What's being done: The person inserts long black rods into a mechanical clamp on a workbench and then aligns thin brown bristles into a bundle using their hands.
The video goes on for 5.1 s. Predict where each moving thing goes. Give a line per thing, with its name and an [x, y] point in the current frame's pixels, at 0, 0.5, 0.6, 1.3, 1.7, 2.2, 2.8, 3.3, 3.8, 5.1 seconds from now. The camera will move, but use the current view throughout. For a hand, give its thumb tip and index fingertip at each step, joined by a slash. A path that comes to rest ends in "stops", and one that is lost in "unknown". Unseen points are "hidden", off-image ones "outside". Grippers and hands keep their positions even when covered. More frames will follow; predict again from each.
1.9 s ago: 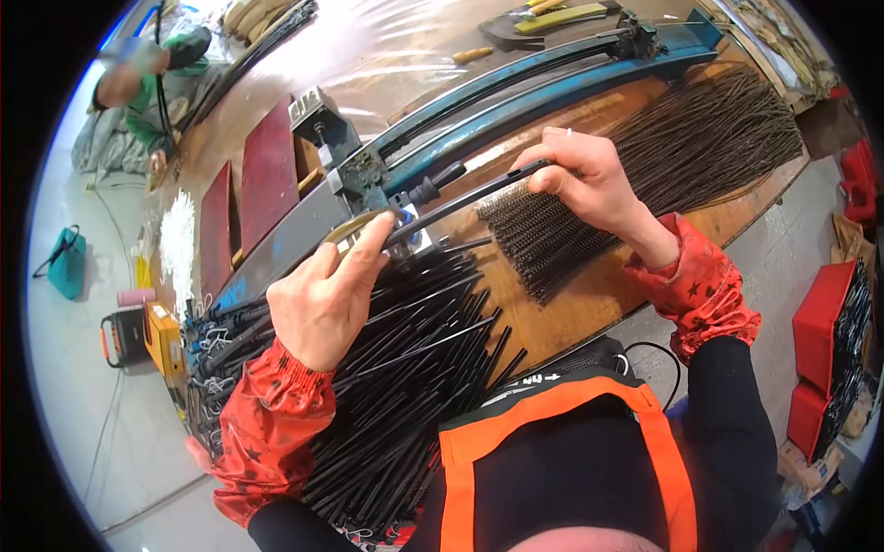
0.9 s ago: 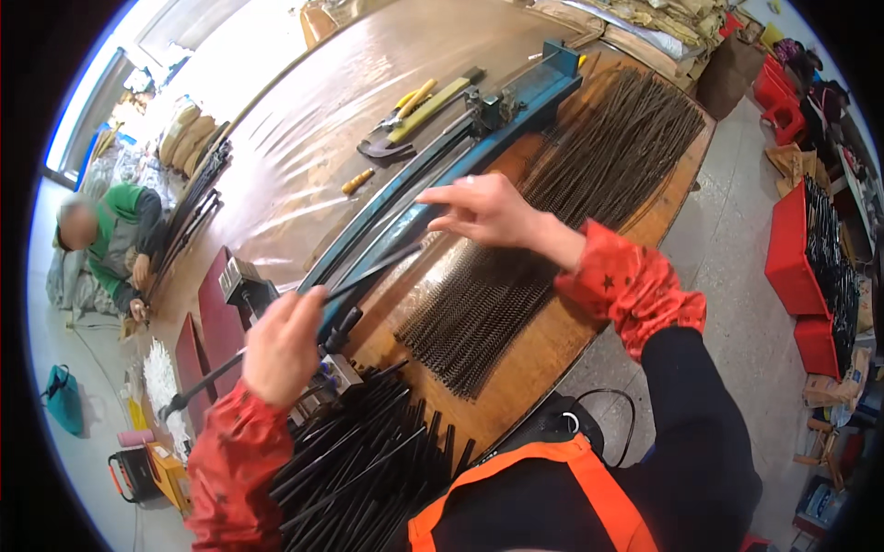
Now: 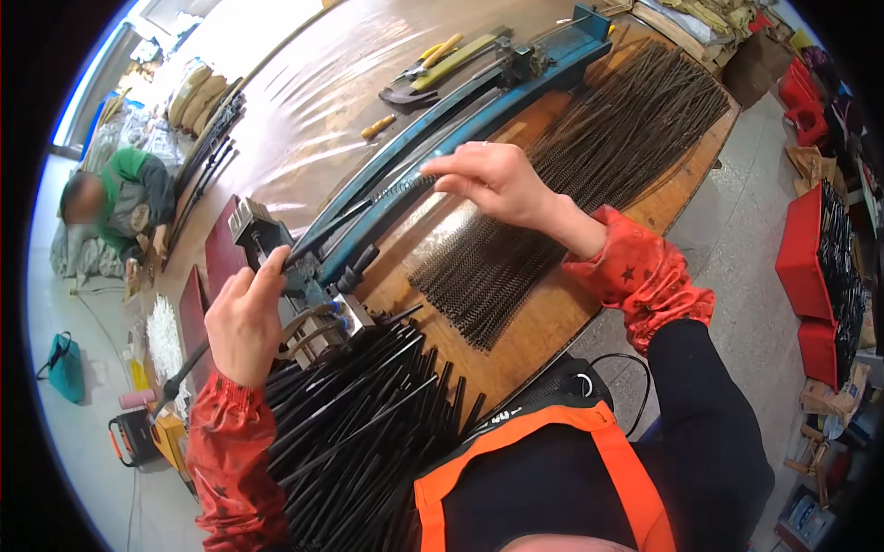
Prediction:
long black rod: [256, 293] [192, 306] [174, 310] [181, 382] [213, 376] [248, 324] [246, 334] [250, 327] [215, 323] [186, 253]
thin brown coil spring: [435, 171] [345, 143] [327, 143] [228, 167] [333, 193] [382, 160] [340, 200] hidden hidden hidden
thin brown coil spring: hidden hidden hidden hidden hidden hidden hidden hidden [505, 185] [491, 204]
left hand: [275, 279]/[285, 247] [202, 309]/[195, 292] [176, 314]/[167, 303] [182, 387]/[171, 379] [223, 365]/[218, 352] [273, 289]/[267, 287] [271, 289]/[270, 288] [274, 289]/[268, 297] [234, 299]/[230, 296] [329, 366]/[321, 348]
right hand: [420, 199]/[404, 166] [431, 164]/[422, 151] [428, 170]/[421, 162] [263, 296]/[269, 287] [405, 121]/[400, 122] [440, 104]/[444, 99] [400, 186]/[369, 170] [393, 260]/[382, 250] [435, 264]/[438, 242] [411, 292]/[401, 279]

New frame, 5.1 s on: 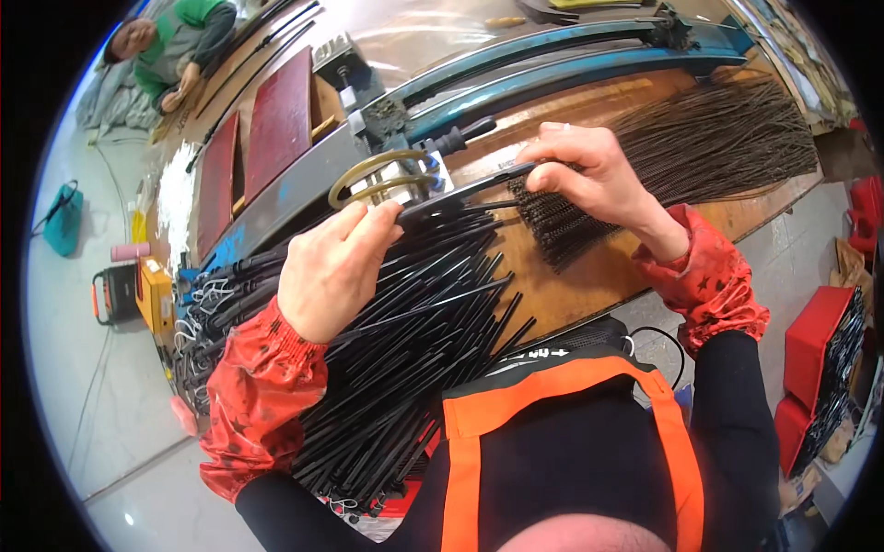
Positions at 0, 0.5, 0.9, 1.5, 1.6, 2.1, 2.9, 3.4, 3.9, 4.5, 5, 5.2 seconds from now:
long black rod: [387, 224] [380, 97] [403, 101] [302, 141] [293, 158] [292, 176] [150, 231] [171, 249] [248, 192] [266, 184] [278, 179] [258, 192]
thin brown coil spring: [649, 131] [614, 85] [626, 106] [575, 90] [561, 89] [548, 104] outside [288, 79] [512, 42] [528, 41] hidden hidden
left hand: [395, 234]/[396, 208] [362, 128]/[385, 93] [413, 123]/[440, 91] [309, 155]/[328, 108] [303, 168]/[321, 126] [303, 188]/[320, 143] [167, 218]/[157, 209] [186, 236]/[177, 224] [328, 138]/[314, 138] [340, 127]/[335, 127] [328, 142]/[321, 145] [302, 164]/[294, 169]
right hand: [527, 180]/[519, 164] [604, 84]/[607, 66] [546, 98]/[546, 59] [564, 104]/[551, 53] [572, 105]/[552, 82] [551, 105]/[541, 75] [331, 111]/[328, 104] [360, 103]/[350, 99] [611, 26]/[609, 20] [608, 25]/[607, 19] [519, 116]/[510, 97] [484, 136]/[465, 116]

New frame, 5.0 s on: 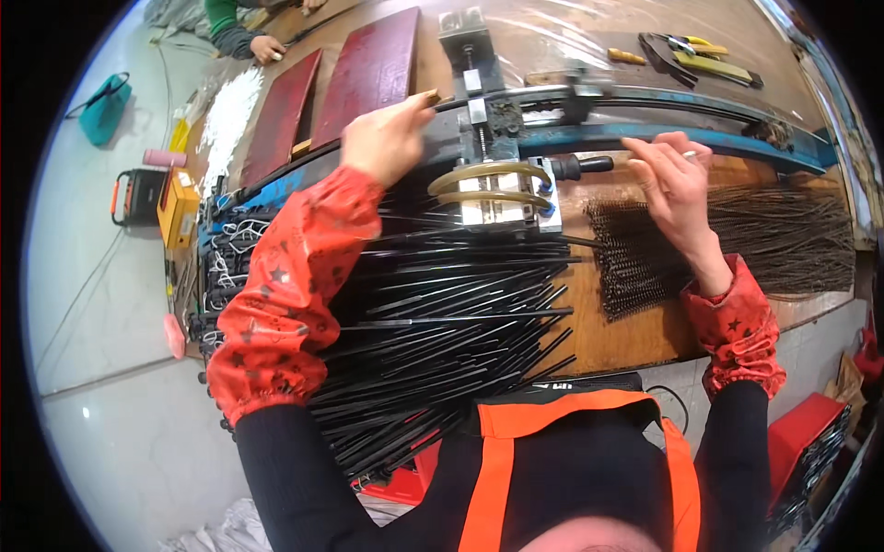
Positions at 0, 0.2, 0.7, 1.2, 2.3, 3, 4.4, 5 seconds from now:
long black rod: [366, 135] [344, 138] [348, 149] [392, 121] [389, 126] outside stops
long black rod: hidden hidden hidden hidden hidden hidden [560, 195] [538, 120]
thin brown coil spring: hidden hidden hidden hidden hidden [721, 211] [786, 234] [739, 180]
left hand: [426, 114]/[416, 114] [390, 127]/[379, 129] [394, 131]/[385, 131] [453, 108]/[439, 110] [440, 109]/[426, 110] [412, 175]/[411, 162] [519, 208]/[550, 174] [555, 137]/[596, 120]
right hand: [630, 163]/[628, 142] [592, 170]/[580, 144] [635, 114]/[635, 87] [675, 93]/[676, 89] [602, 174]/[598, 162] [615, 204]/[633, 199] [687, 192]/[666, 179] [722, 184]/[735, 154]

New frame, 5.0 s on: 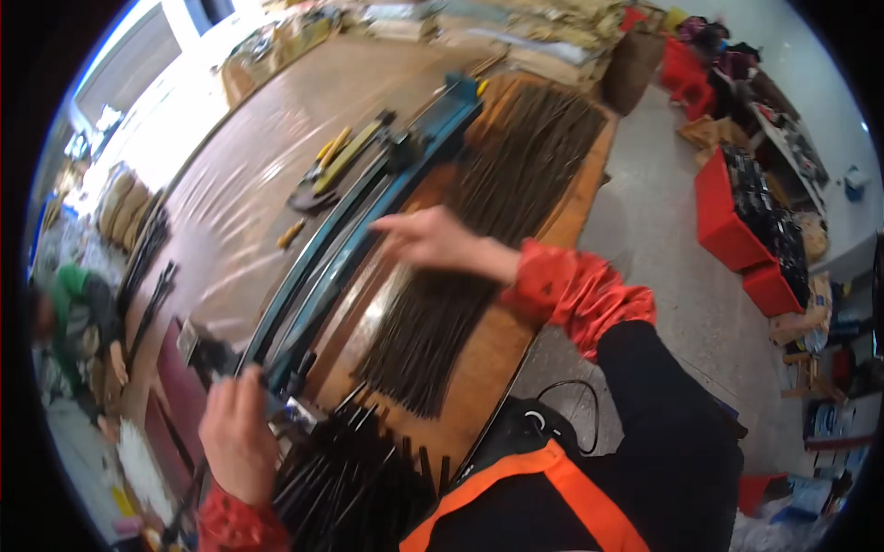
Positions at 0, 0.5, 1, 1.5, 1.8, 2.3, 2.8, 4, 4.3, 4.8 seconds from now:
long black rod: [235, 407] [271, 364] [267, 369] [222, 395] [233, 409] [135, 421] [173, 499] [226, 425] [222, 426] [220, 435]
thin brown coil spring: [394, 237] [437, 200] [418, 195] [367, 267] [363, 285] [222, 227] [169, 312] [302, 266] [294, 274] hidden
left hand: [251, 402]/[254, 372] [302, 337]/[303, 316] [295, 342]/[293, 319] [243, 395]/[244, 365] [248, 405]/[246, 376] [139, 430]/[124, 415] [174, 513]/[161, 504] [231, 409]/[225, 408] [227, 407]/[221, 400] [226, 406]/[224, 407]
right hand: [388, 257]/[372, 228] [415, 202]/[411, 184] [410, 195]/[407, 175] [360, 296]/[341, 276] [323, 326]/[304, 305] [262, 317]/[260, 315] [211, 407]/[211, 395] [338, 203]/[335, 198] [341, 214]/[326, 207] [320, 353]/[302, 348]

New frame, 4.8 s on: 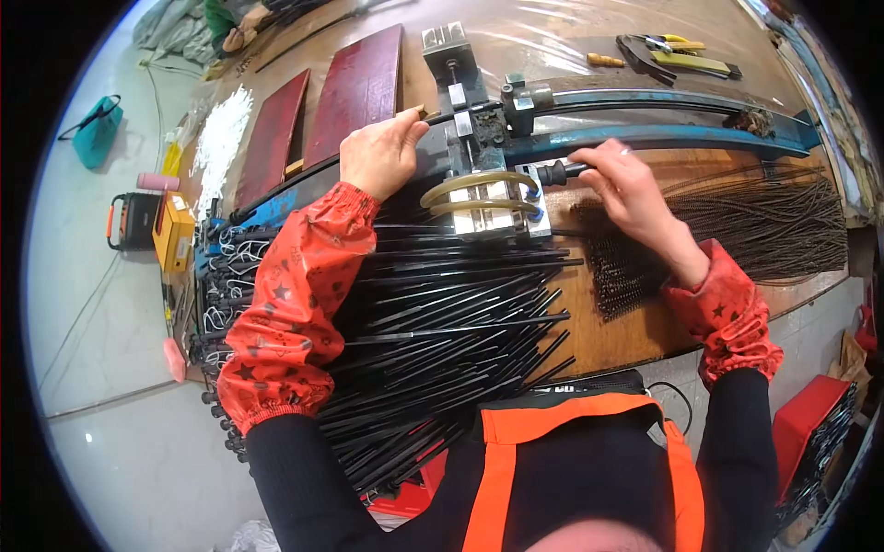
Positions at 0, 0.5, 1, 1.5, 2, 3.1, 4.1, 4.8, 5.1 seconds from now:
long black rod: [356, 149] [327, 122] [331, 88] [335, 55] [342, 23] stops
long black rod: hidden hidden [378, 227] [389, 249] [443, 255] [529, 225] [557, 141] [347, 74] [253, 111]
thin brown coil spring: hidden [705, 205] [697, 208] [698, 209] [721, 231] [732, 204] [725, 194] [612, 44] outside
left hand: [424, 125]/[415, 125] [382, 111]/[379, 107] [454, 234]/[449, 221] [428, 254]/[445, 238] [448, 266]/[460, 240] [515, 236]/[548, 211] [575, 155]/[606, 141] [370, 80]/[382, 50] [286, 81]/[285, 48]
right hand: [586, 175]/[577, 155] [585, 216]/[599, 195] [593, 208]/[591, 198] [594, 218]/[587, 212] [610, 244]/[609, 233] [682, 202]/[703, 166] [661, 168]/[677, 127] [682, 147]/[682, 130] [487, 75]/[473, 75]

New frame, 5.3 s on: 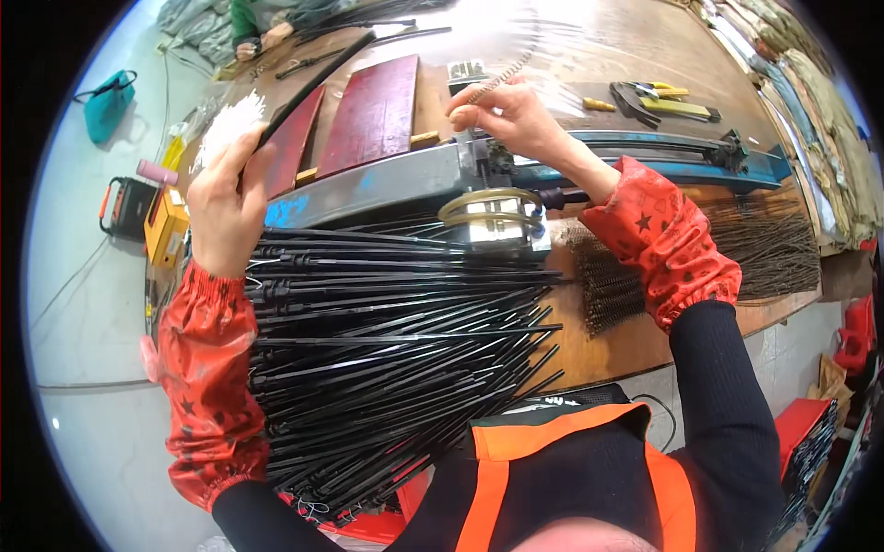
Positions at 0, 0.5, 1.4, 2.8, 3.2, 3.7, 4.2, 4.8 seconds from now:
long black rod: [249, 155] [253, 169] [367, 167] [344, 142] [357, 104] stops
long black rod: hidden hidden hidden hidden [381, 233] [371, 259] [455, 276] [538, 152]
thin brown coil spring: [532, 21] [420, 61] [597, 131] hidden hidden hidden hidden hidden
thin brown coil spring: hidden hidden hidden [682, 222] [680, 227] [672, 238] [689, 250] [697, 190]
left hand: [263, 151]/[264, 123] [269, 165]/[265, 143] [437, 154]/[426, 148] [383, 134]/[388, 128] [444, 243]/[437, 225] [402, 273]/[404, 261] [476, 292]/[484, 268] [557, 172]/[584, 152]
right hand: [454, 113]/[449, 109] [461, 128]/[463, 126] [669, 132]/[671, 132] [574, 232]/[593, 219] [585, 232]/[594, 225] [582, 249]/[586, 246] [585, 269]/[582, 242] [669, 181]/[677, 159]

